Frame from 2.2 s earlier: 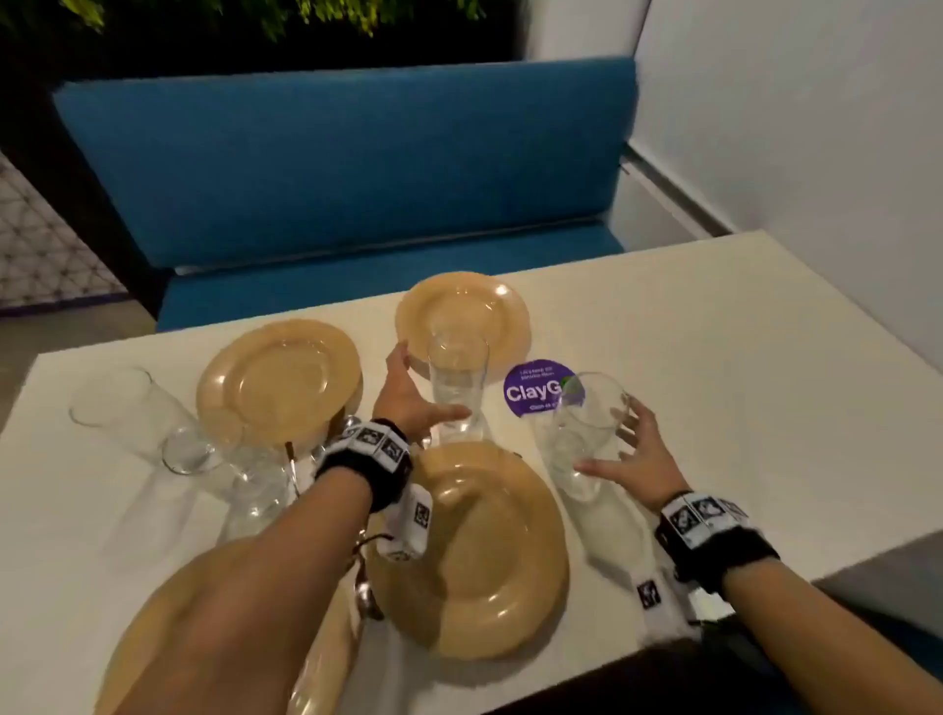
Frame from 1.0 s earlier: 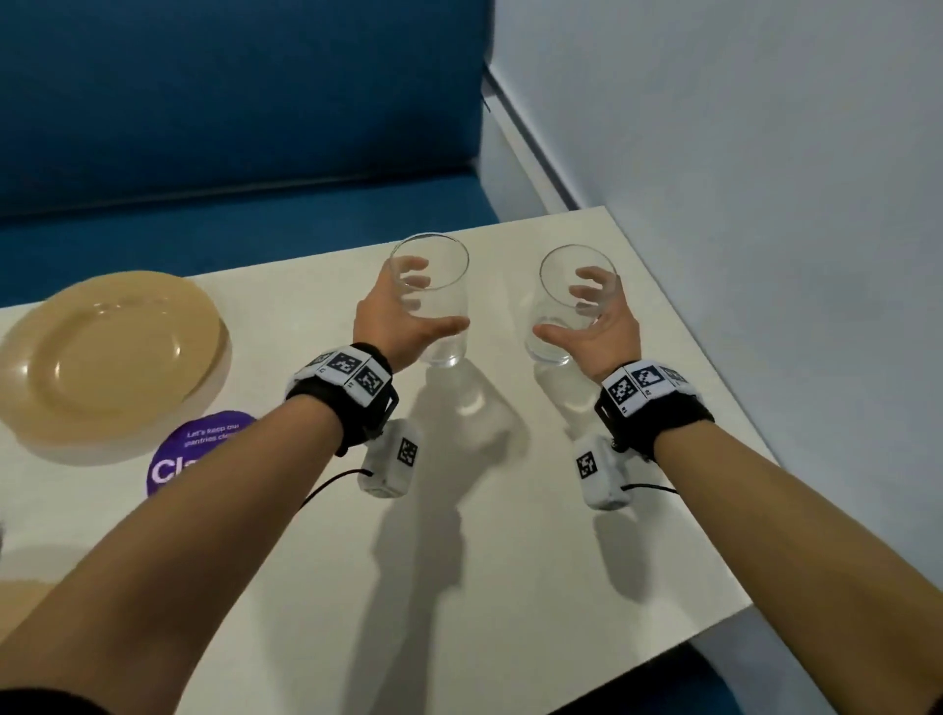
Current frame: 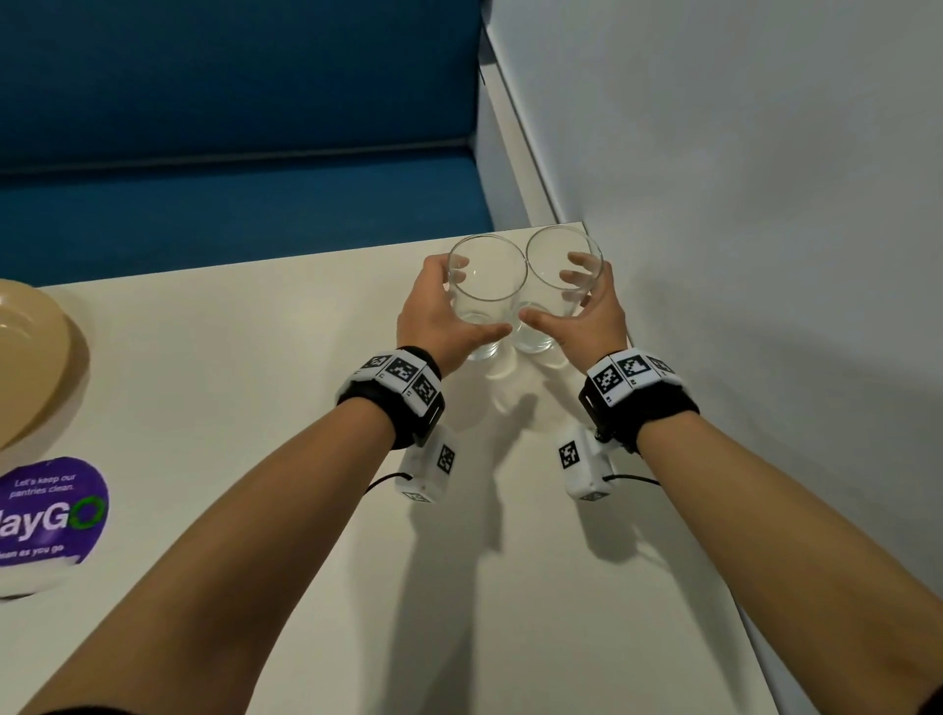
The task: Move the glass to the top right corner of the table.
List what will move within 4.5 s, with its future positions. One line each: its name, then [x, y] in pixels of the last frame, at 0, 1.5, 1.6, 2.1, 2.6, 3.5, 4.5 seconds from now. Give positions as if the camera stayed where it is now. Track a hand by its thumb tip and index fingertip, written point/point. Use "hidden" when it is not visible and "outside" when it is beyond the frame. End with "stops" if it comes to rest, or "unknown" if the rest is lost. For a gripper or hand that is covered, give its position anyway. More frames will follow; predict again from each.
clear drinking glass: outside outside outside outside outside [198, 437] [513, 367]
clear drinking glass: outside outside outside outside outside [408, 409] [590, 350]
left hand: [513, 326]/[465, 268] outside outside outside outside [211, 482]/[171, 399] [536, 405]/[477, 334]
right hand: [522, 314]/[568, 260] outside outside outside outside [311, 459]/[385, 401] [553, 385]/[609, 329]

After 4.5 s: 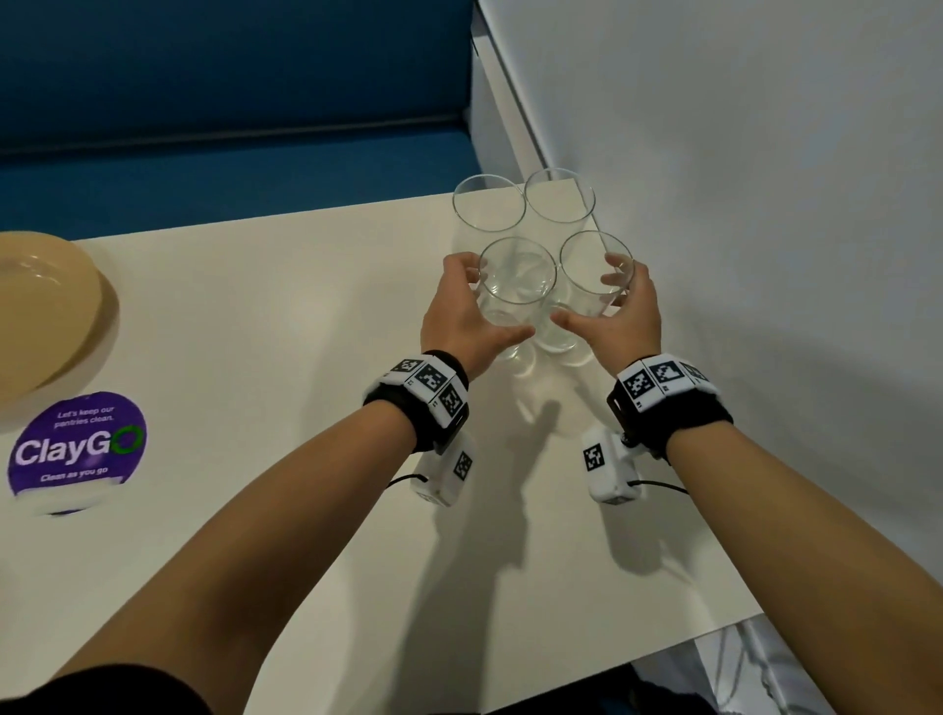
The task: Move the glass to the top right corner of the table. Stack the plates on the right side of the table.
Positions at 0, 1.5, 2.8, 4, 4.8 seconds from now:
tan plate: [29, 313] [29, 313] [4, 242] outside outside
left hand: [538, 327]/[482, 266] outside outside outside outside
right hand: [553, 312]/[602, 261] outside [48, 331]/[64, 304] outside outside

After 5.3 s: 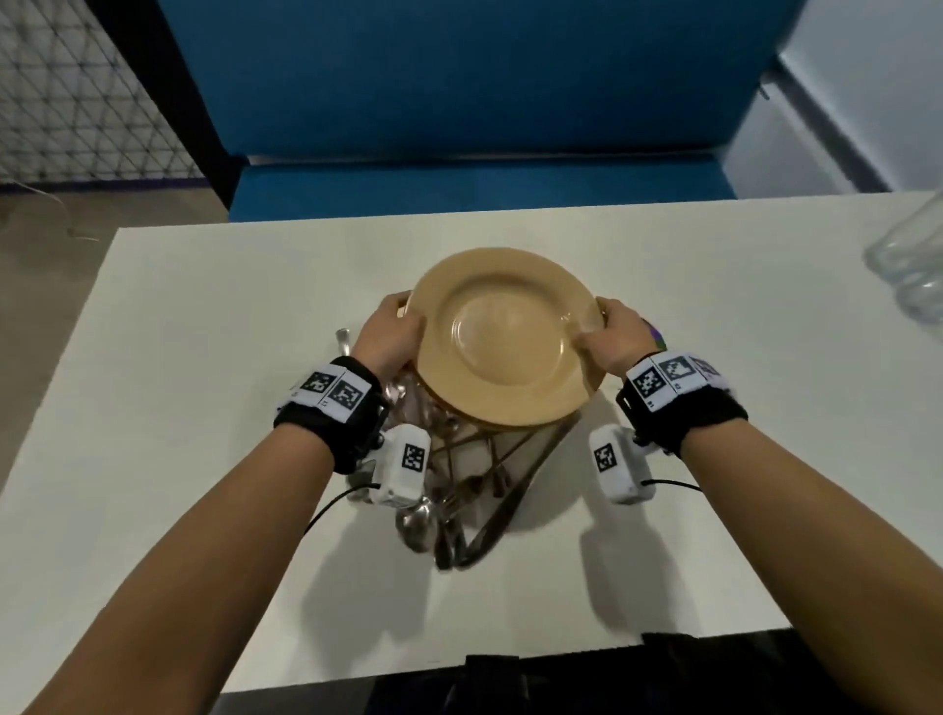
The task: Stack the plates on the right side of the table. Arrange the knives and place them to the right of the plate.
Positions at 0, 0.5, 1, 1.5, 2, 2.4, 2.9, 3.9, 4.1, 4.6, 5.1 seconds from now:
tan plate: [505, 336] [812, 358] outside outside outside outside outside hidden hidden hidden hidden
steel table knife: [516, 494] [516, 494] [516, 494] [516, 494] [516, 494] [516, 494] [516, 494] hidden hidden [506, 364] [323, 342]
left hand: [422, 295]/[429, 299] [725, 338]/[717, 322] [904, 378]/[862, 355] outside/[923, 373] outside/[920, 358] outside/[916, 358] [918, 360]/[880, 338] [549, 456]/[537, 455] [557, 461]/[547, 454] [582, 418]/[570, 410] [348, 376]/[372, 394]
right hand: [575, 330]/[586, 308] [856, 361]/[855, 329] outside outside outside outside outside [560, 449]/[541, 442] [570, 462]/[552, 450] [572, 416]/[569, 425] [420, 401]/[416, 405]

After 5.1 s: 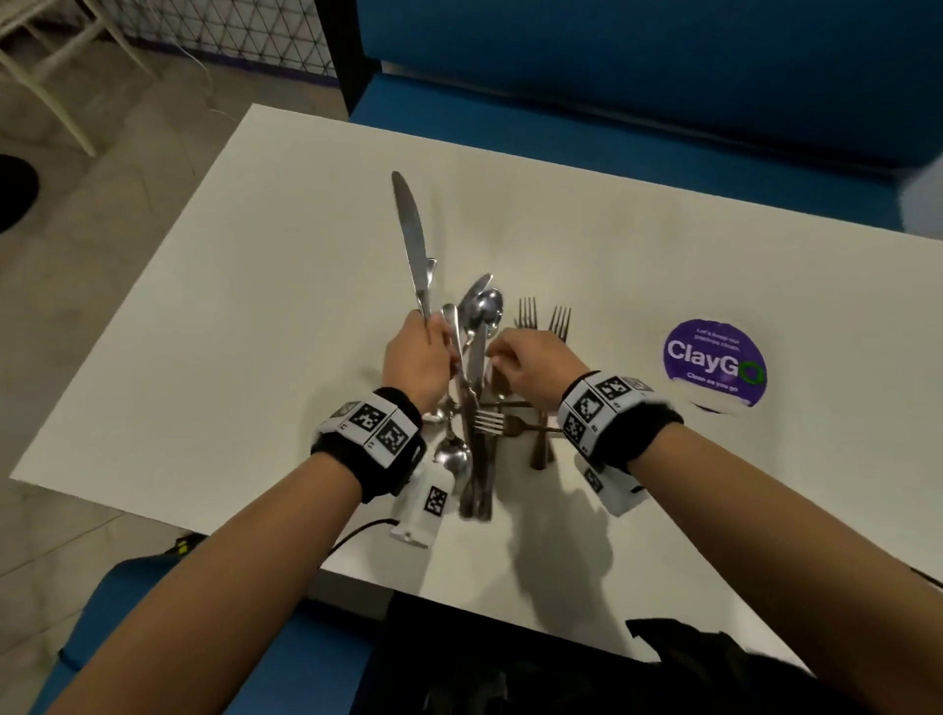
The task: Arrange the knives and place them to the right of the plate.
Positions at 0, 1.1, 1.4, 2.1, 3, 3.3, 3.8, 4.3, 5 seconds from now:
steel table knife: [417, 265] [358, 260] [358, 245] [469, 311] [507, 321] [458, 281] [432, 272] [363, 273] [360, 272]
steel table knife: [477, 361] [395, 201] [405, 270] [497, 323] [528, 349] [478, 291] [464, 286] [409, 291] [405, 288]
steel table knife: [472, 409] [472, 409] [472, 409] hidden hidden [485, 397] [524, 302] [413, 289] [404, 287]
left hand: [432, 306]/[450, 331] [390, 278]/[404, 302] [390, 251]/[418, 287] [478, 393]/[461, 379] [487, 375]/[488, 359] [458, 344]/[453, 327] [465, 303]/[464, 316] [402, 287]/[422, 310] [412, 298]/[393, 324]
right hand: [492, 352]/[486, 355] [404, 219]/[396, 204] [390, 297]/[387, 296] [480, 403]/[502, 423] [461, 433]/[485, 434] [474, 431]/[492, 441] [499, 327]/[503, 339] [406, 310]/[412, 304] [440, 365]/[458, 380]

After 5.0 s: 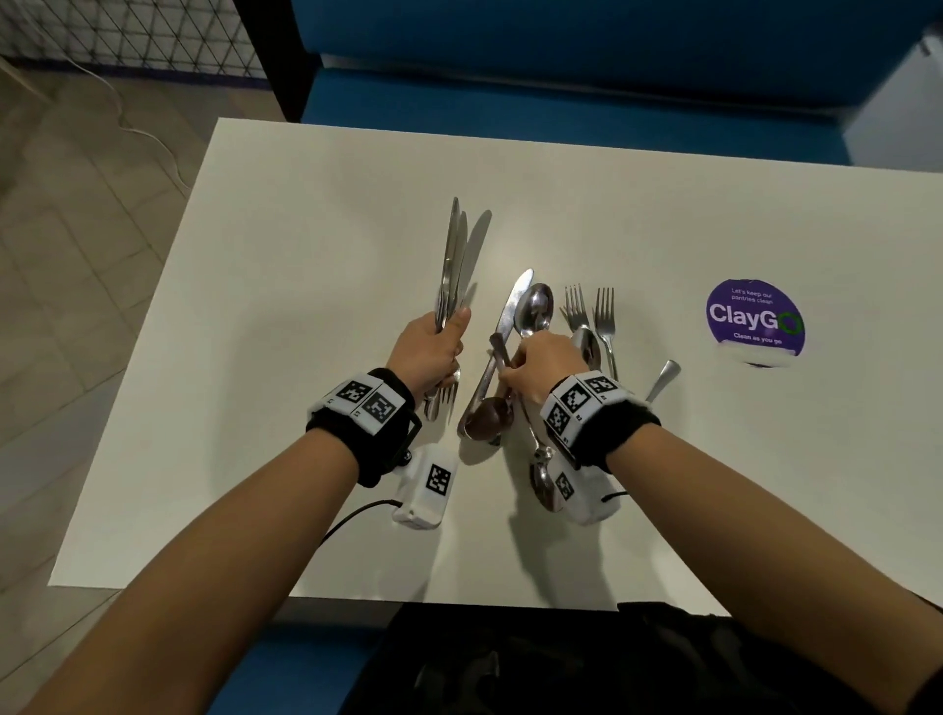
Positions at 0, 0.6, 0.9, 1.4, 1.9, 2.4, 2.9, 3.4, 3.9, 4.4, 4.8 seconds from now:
steel table knife: [446, 288] [439, 296] [424, 295] [432, 290] [672, 267] [907, 299] outside outside outside outside outside
steel table knife: [455, 295] [448, 303] [432, 302] [440, 298] [680, 281] [909, 313] outside outside outside stops
steel table knife: [464, 295] [457, 303] [440, 305] [449, 294] [721, 286] outside outside outside outside outside outside
steel table knife: [497, 351] [497, 351] [472, 330] [503, 288] [701, 297] [938, 331] outside outside outside outside outside
left hand: [467, 304]/[454, 335] [458, 316]/[453, 345] [444, 320]/[437, 349] [449, 304]/[457, 328] [681, 290]/[688, 301] [925, 329]/[919, 338] outside outside outside outside outside
right hand: [496, 367]/[516, 380] [479, 361]/[508, 364] [467, 368]/[492, 359] [493, 308]/[493, 320] [680, 308]/[694, 319] [916, 361]/[906, 351] outside outside outside outside outside

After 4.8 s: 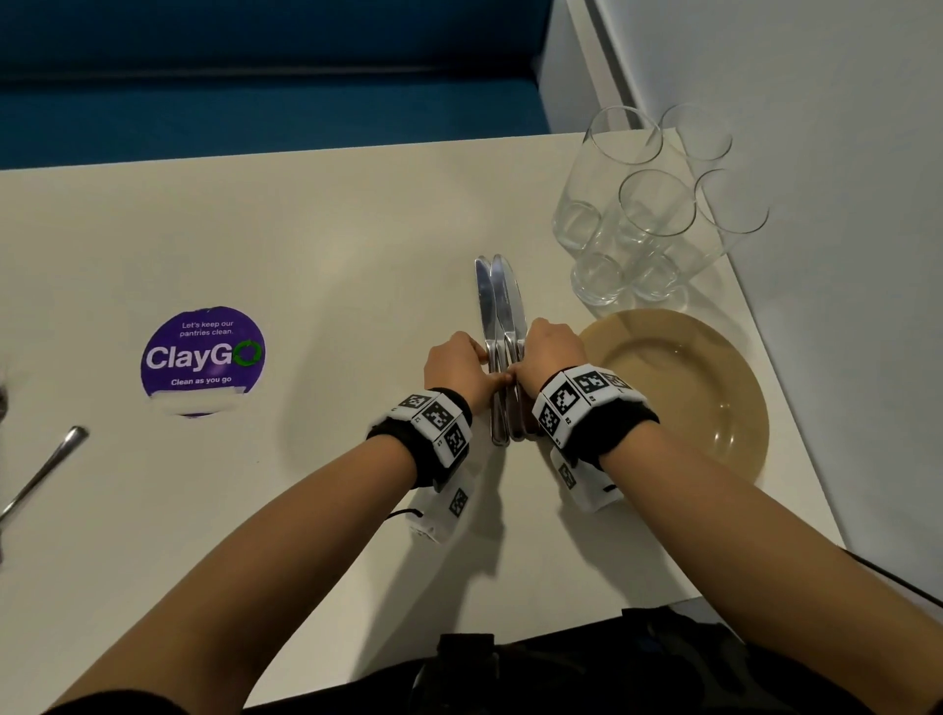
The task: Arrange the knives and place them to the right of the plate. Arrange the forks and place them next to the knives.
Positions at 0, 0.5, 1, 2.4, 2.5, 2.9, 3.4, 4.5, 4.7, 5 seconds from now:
steel table knife: [491, 349] [492, 350] [492, 347] [466, 337] [466, 337] [466, 337] [466, 337] [466, 337] [466, 337] hidden
steel table knife: [500, 349] [501, 350] [500, 347] [479, 334] [479, 334] [479, 334] [479, 334] [479, 334] [479, 334] hidden
steel table knife: [508, 346] [510, 347] [510, 347] [493, 330] [493, 330] [493, 330] [493, 330] [493, 330] [493, 330] hidden
steel table knife: [519, 346] [520, 347] [520, 347] [495, 327] [495, 327] [495, 327] [495, 327] [495, 327] [495, 327] hidden
steel fork: [40, 473] [40, 473] [40, 473] outside outside outside outside outside outside outside
steel fork: outside outside outside outside outside outside outside [11, 427] outside outside
left hand: [518, 375]/[485, 358] [505, 368]/[481, 349] [499, 362]/[481, 347] outside outside outside outside outside outside outside
right hand: [511, 364]/[533, 343] [522, 357]/[531, 356] [523, 354]/[532, 352] [31, 494]/[47, 493] outside/[11, 459] outside outside outside/[15, 455] outside outside

